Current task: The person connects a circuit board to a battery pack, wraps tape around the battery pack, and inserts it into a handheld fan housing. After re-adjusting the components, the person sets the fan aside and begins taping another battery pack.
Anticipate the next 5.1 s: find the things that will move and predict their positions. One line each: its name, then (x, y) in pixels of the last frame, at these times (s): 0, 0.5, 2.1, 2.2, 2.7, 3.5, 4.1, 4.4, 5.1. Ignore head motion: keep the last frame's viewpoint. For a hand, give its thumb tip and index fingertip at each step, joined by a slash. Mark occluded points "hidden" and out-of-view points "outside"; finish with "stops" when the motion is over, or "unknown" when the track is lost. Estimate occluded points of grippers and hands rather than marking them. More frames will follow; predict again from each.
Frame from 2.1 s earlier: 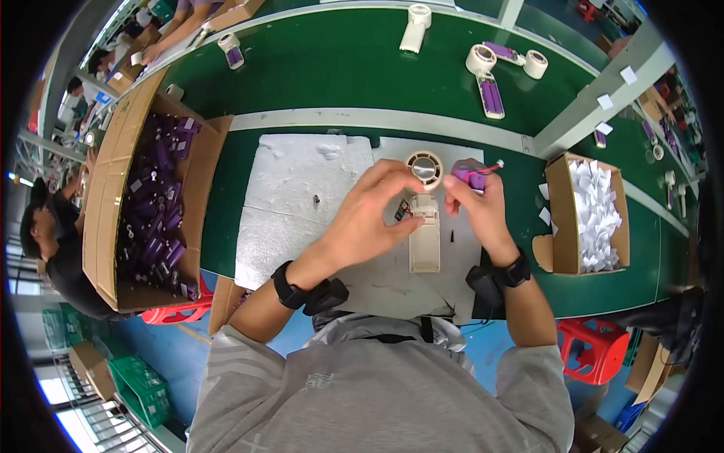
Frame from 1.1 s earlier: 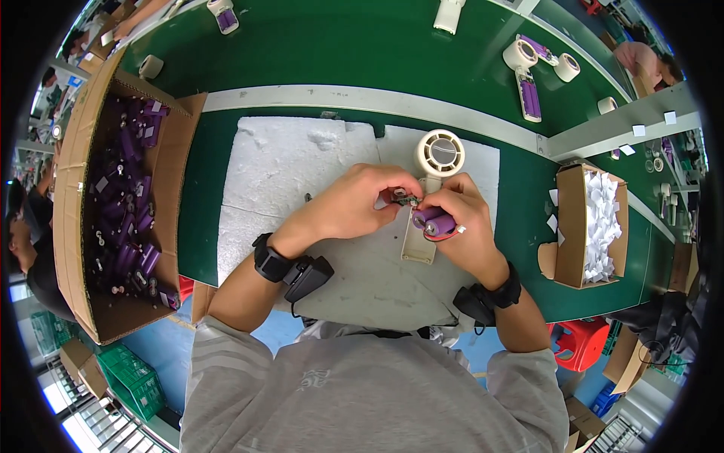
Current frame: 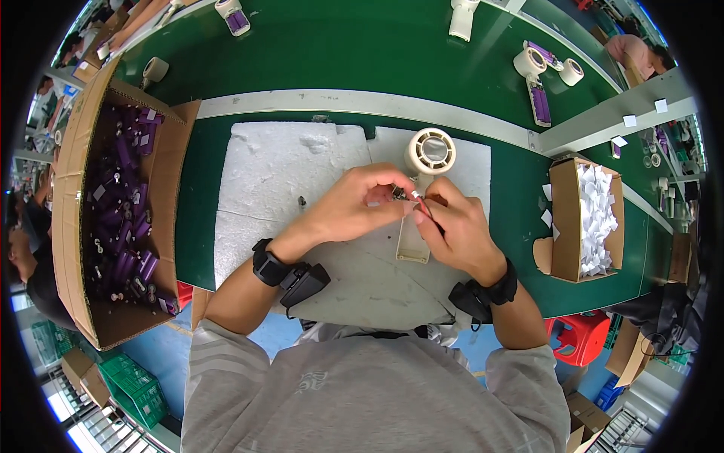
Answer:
small green circuit board: (399, 194) (401, 195) (410, 191) (410, 191) (410, 190) (410, 188) (415, 192) (420, 197) (427, 195)
left hand: (409, 205)/(411, 199) (404, 195)/(407, 198) (400, 207)/(416, 183) (400, 207)/(416, 183) (403, 206)/(417, 182) (404, 204)/(417, 181) (406, 210)/(419, 185) stops
right hand: (418, 214)/(420, 210) (420, 209)/(422, 199) (417, 216)/(416, 206) (418, 216)/(416, 206) (420, 210)/(419, 201) (422, 210)/(423, 202) (422, 211)/(422, 204) (425, 207)/(428, 185) (423, 206)/(430, 182)

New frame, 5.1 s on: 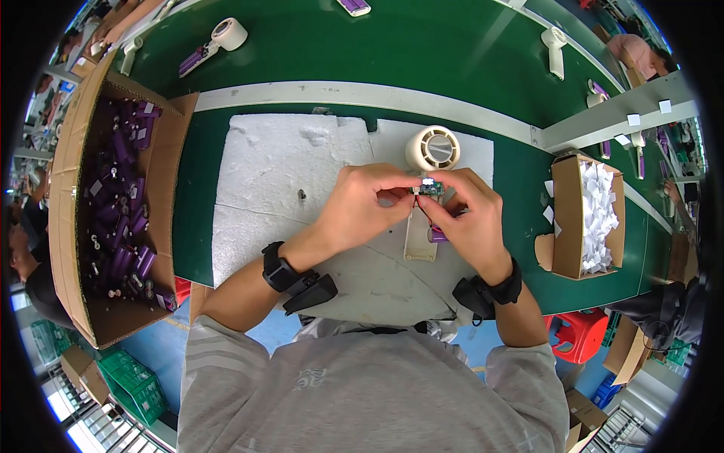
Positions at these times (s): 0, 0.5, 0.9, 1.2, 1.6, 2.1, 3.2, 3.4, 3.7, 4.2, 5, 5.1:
cream handheld fan housing: (428, 193) (428, 193) (427, 193) (428, 192) (428, 190) (426, 191) (412, 173) (412, 172) (412, 172) (410, 174) (403, 181) (402, 182)
small green circuit board: (429, 188) (429, 189) (426, 191) (424, 196) (425, 194) (423, 194) (410, 181) (410, 181) (410, 182) (412, 181) stops
purple battery pack: (443, 230) (444, 231) (444, 231) (444, 231) (444, 231) (444, 231) (447, 205) (446, 205) (446, 206) (447, 206) (450, 201) (450, 201)
white tape backing square: hidden hidden hidden hidden hidden hidden (454, 200) (454, 200) (453, 202) (455, 202) (497, 189) (565, 168)
left hand: (405, 200)/(421, 180) (406, 199)/(417, 185) (410, 209)/(421, 181) (411, 211)/(424, 184) (410, 211)/(416, 189) (414, 206)/(424, 184) (393, 193)/(416, 175) (391, 193)/(414, 175) (394, 192)/(414, 175) (394, 193)/(417, 177) (400, 188)/(422, 171) (401, 188)/(423, 171)
right hand: (425, 200)/(432, 175) (424, 197)/(432, 176) (426, 199)/(437, 186) (427, 203)/(436, 191) (429, 201)/(433, 187) (432, 196)/(435, 185) (455, 213)/(460, 203) (457, 213)/(462, 204) (457, 214)/(459, 206) (458, 217)/(461, 212) (510, 192)/(514, 187) (576, 186)/(578, 181)

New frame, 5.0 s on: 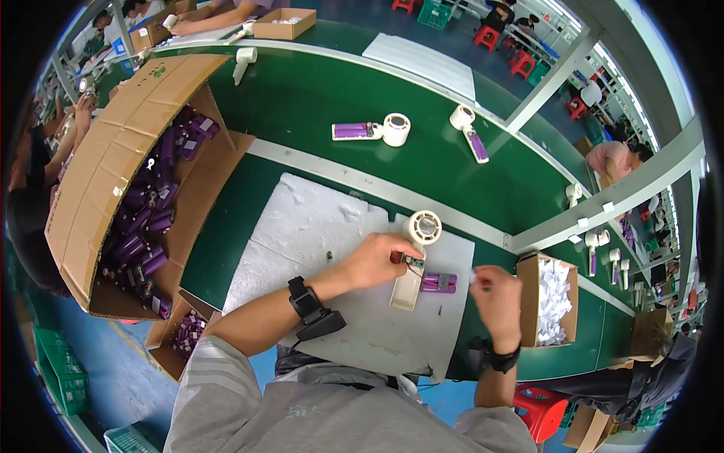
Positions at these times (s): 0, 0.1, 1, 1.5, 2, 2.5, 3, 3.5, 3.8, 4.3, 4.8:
cream handheld fan housing: (414, 259) (413, 260) (417, 253) (430, 250) (440, 246) (443, 244) (440, 242) (431, 244) (427, 247) (426, 251) (407, 247)
small green circuit board: (413, 262) (413, 264) (418, 256) (428, 256) (442, 248) (444, 247) (441, 245) (430, 248) (425, 251) (423, 254) (404, 251)
purple battery pack: (438, 283) (438, 283) (434, 303) (441, 291) (416, 299) (414, 289) (413, 285) (417, 278) (416, 278) (416, 278) (406, 275)
white tape backing square: (474, 277) (528, 264) hidden hidden hidden hidden hidden hidden hidden hidden hidden
left hand: (401, 268)/(420, 258) (401, 268)/(421, 258) (400, 272)/(418, 259) (405, 279)/(418, 264) (400, 270)/(417, 257) (401, 268)/(417, 258) (404, 267)/(419, 258) (405, 281)/(419, 260) (401, 287)/(421, 260) (402, 285)/(420, 258) (407, 274)/(424, 246)
right hand: (484, 280)/(487, 276) (535, 276)/(537, 273) (434, 310)/(424, 269) (440, 324)/(431, 270) (404, 330)/(409, 281) (402, 320)/(408, 287) (401, 316)/(409, 293) (402, 311)/(417, 288) (402, 310)/(416, 274) (401, 309)/(415, 266) (409, 302)/(415, 260)

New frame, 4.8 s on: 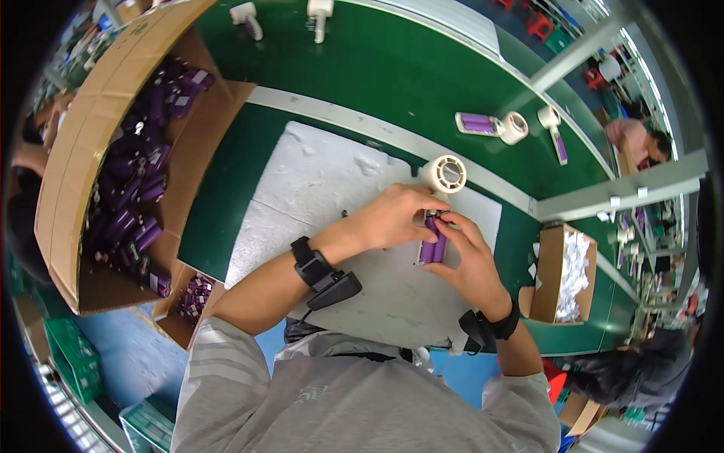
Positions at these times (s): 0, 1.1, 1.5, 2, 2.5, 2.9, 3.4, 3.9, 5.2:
cream handheld fan housing: (438, 208) (558, 172) stops
small green circuit board: (434, 214) (510, 121) stops
purple battery pack: (433, 240) (562, 187) stops
cream handheld fan housing: (320, 17) (320, 17) (380, 21) (375, 31) (451, 215) (439, 238) stops
small green circuit board: hidden hidden hidden hidden (428, 200) (416, 242) (416, 245) (416, 245) hidden
purple battery pack: hidden hidden hidden hidden hidden hidden hidden (421, 223) (453, 234)
left hand: (429, 236)/(448, 205) (332, 47)/(312, 41) (355, 40)/(345, 35) (361, 50)/(364, 37) (415, 259)/(457, 250) (191, 166)/(180, 148) (165, 174)/(161, 168) (400, 224)/(401, 210) (434, 235)/(448, 213)
right hand: (430, 265)/(438, 220) (409, 215)/(406, 209) (413, 211)/(411, 204) (411, 209)/(407, 203) (451, 201)/(470, 173) (440, 237)/(457, 199) (437, 237)/(452, 203) (446, 248)/(443, 229) (485, 240)/(477, 212)

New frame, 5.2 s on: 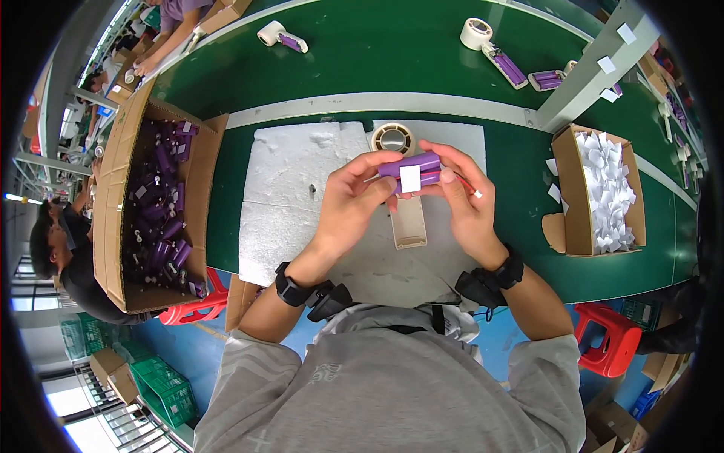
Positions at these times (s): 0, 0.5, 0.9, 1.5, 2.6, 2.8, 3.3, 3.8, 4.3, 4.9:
cream handheld fan housing: (402, 188) (402, 188) (413, 173) (413, 165) (398, 162) (392, 166) stops
small green circuit board: hidden hidden (391, 182) (398, 174) (393, 173) (392, 172) (396, 181) (397, 181) (393, 167) (394, 167)
purple battery pack: (409, 174) (422, 174) (454, 188) (442, 182) (441, 186) (442, 185) (444, 187) stops
left hand: (391, 182)/(400, 154) (391, 190)/(395, 162) (406, 199)/(409, 167) (404, 191)/(407, 174) (407, 191)/(404, 182) (408, 188)/(403, 179) (415, 196)/(407, 186) (411, 164)/(405, 183) (405, 185)/(409, 172) (402, 188)/(410, 167)
right hand: (446, 169)/(430, 142) (450, 161)/(436, 145) (450, 151)/(435, 157) (417, 180)/(417, 170) (439, 171)/(427, 151) (442, 165)/(429, 141) (434, 191)/(409, 143) (421, 184)/(418, 164) (422, 179)/(425, 175) (419, 181)/(423, 179)

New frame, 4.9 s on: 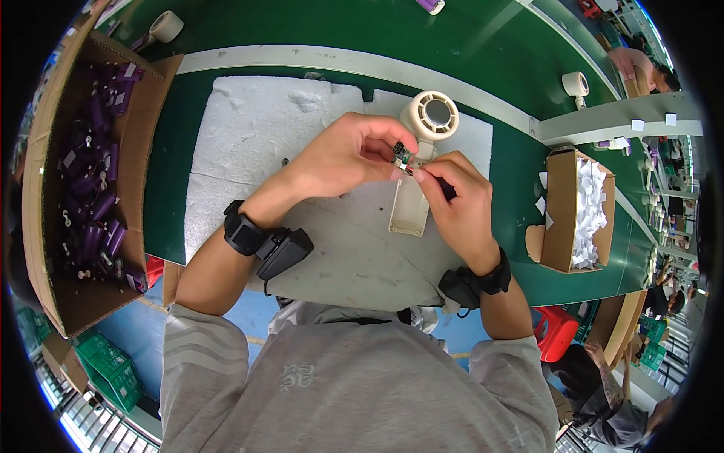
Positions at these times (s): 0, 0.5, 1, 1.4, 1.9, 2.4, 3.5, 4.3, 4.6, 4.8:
small green circuit board: (402, 155) (405, 157) (413, 156) (421, 160) (429, 168) (428, 165) (424, 163) stops
purple battery pack: (448, 190) (448, 189) (438, 199) (439, 206) (442, 212) stops
left hand: (401, 179)/(415, 156) (401, 178)/(412, 150) (396, 172)/(423, 145) (399, 172)/(426, 146) (401, 175)/(420, 160) (402, 174)/(420, 159) (409, 186)/(423, 153) (409, 187)/(419, 158) (411, 184)/(423, 154) (410, 186)/(423, 153)
right hand: (419, 173)/(423, 171) (420, 171)/(425, 172) (416, 178)/(419, 168) (420, 172)/(431, 145) (423, 178)/(432, 154) (423, 177)/(430, 147) (429, 169)/(434, 158) stops

